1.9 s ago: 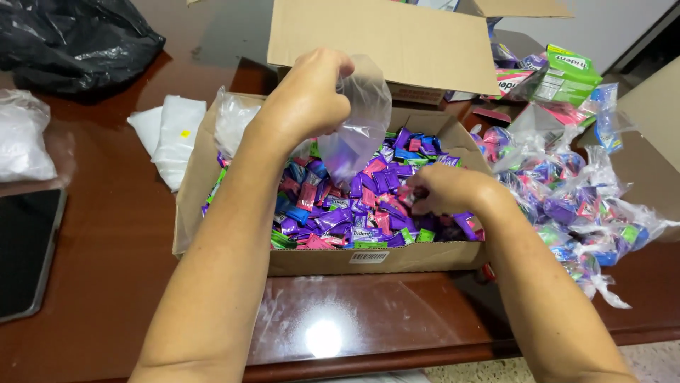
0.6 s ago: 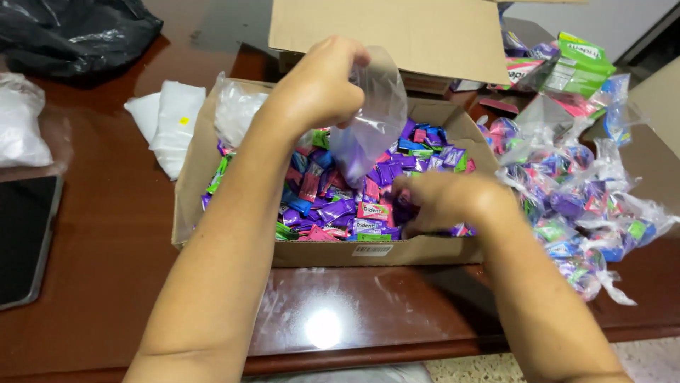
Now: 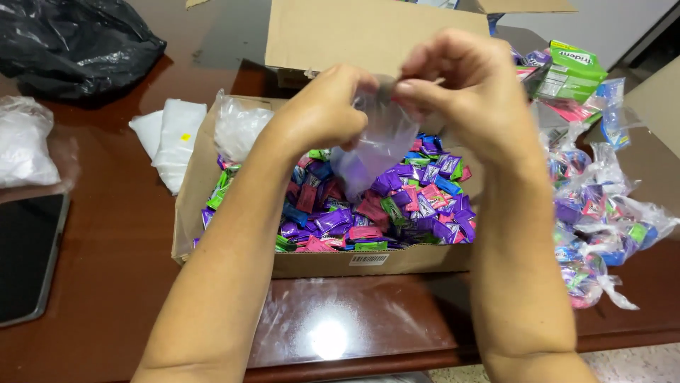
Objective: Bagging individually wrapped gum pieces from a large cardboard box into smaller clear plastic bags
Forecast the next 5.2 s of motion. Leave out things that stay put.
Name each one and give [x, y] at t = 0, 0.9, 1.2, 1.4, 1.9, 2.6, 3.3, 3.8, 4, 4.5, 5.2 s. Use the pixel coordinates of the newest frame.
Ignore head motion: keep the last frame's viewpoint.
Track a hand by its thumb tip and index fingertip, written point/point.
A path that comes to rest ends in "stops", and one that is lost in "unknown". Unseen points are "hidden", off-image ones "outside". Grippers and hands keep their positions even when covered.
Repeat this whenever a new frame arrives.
small clear plastic bag: [375, 138] [350, 127] [357, 131] [375, 135] [372, 144] [355, 77] [357, 101] [382, 118] [364, 112] [356, 104] [370, 119]
pink and purple wrapped gum pieces: hidden hidden [436, 94] [419, 94] [399, 94] hidden hidden hidden hidden hidden hidden
pink and purple wrapped gum pieces: hidden hidden hidden hidden hidden hidden [421, 91] [409, 65] hidden hidden hidden
left hand: [345, 143]/[373, 89] [307, 112]/[340, 72] [322, 113]/[364, 95] [342, 140]/[375, 87] [375, 118]/[394, 101] [329, 49]/[337, 18] [339, 71]/[347, 47] [362, 94]/[384, 64] [339, 86]/[356, 54] [324, 83]/[342, 39] [353, 99]/[370, 74]
right hand: [392, 90]/[407, 74] [394, 168]/[401, 163] [426, 97]/[420, 102] [418, 107]/[389, 91] [392, 111]/[374, 86] [387, 195]/[386, 170] [431, 89]/[429, 69] [407, 73]/[409, 39] [404, 109]/[408, 95] [382, 189]/[374, 160] [406, 71]/[412, 48]

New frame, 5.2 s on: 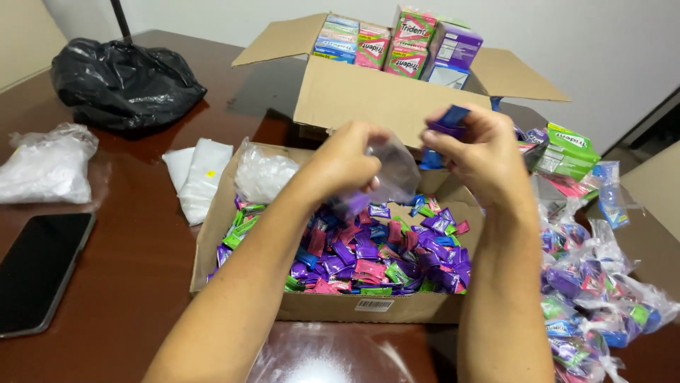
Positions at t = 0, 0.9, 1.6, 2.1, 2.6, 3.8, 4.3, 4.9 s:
small clear plastic bag: [382, 179] [388, 189] [384, 186] [391, 189] [388, 183] [391, 184] [405, 174] [427, 157]
blue and purple wrapped gum pieces: [443, 133] [406, 125] [411, 155] hidden hidden hidden hidden hidden
left hand: [369, 161]/[386, 141] [392, 153]/[397, 144] [374, 158]/[390, 133] [374, 162]/[392, 135] [361, 159]/[384, 126] [382, 140]/[393, 132] [431, 212]/[426, 178] [437, 192]/[444, 177]
right hand: [417, 143]/[424, 125] [395, 141]/[388, 142] [407, 169]/[402, 181] [416, 155]/[411, 138] [393, 222]/[391, 193] [426, 163]/[426, 149] [405, 141]/[409, 159] [454, 106]/[450, 126]

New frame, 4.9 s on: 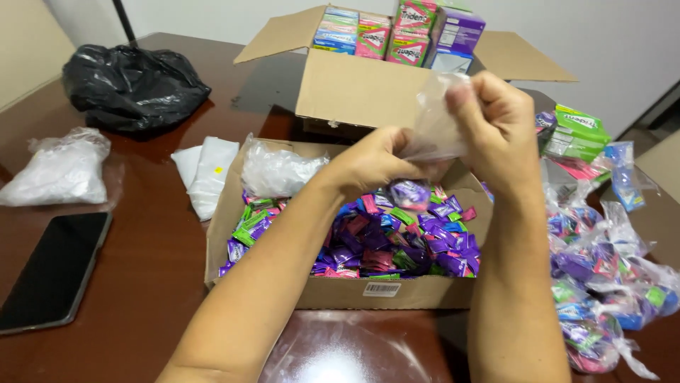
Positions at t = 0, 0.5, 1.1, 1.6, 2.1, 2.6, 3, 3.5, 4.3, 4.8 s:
small clear plastic bag: [425, 144] [415, 147] [399, 130] [397, 154] [400, 158] [402, 159] [394, 151] [396, 150] [402, 168] [397, 149]
left hand: [436, 178]/[443, 162] [403, 157]/[412, 144] [395, 128]/[392, 122] [376, 140]/[390, 137] [394, 134]/[421, 133] [392, 135]/[389, 139] [400, 120]/[399, 126] [401, 102]/[400, 116] [424, 141]/[427, 161] [401, 122]/[389, 132]
right hand: [448, 90]/[446, 111] [403, 89]/[402, 123] [413, 177]/[403, 181] [403, 133]/[392, 133] [413, 138]/[426, 116] [403, 145]/[415, 125] [398, 135]/[399, 127] [406, 120]/[402, 123] [437, 102]/[433, 110] [394, 176]/[389, 138]

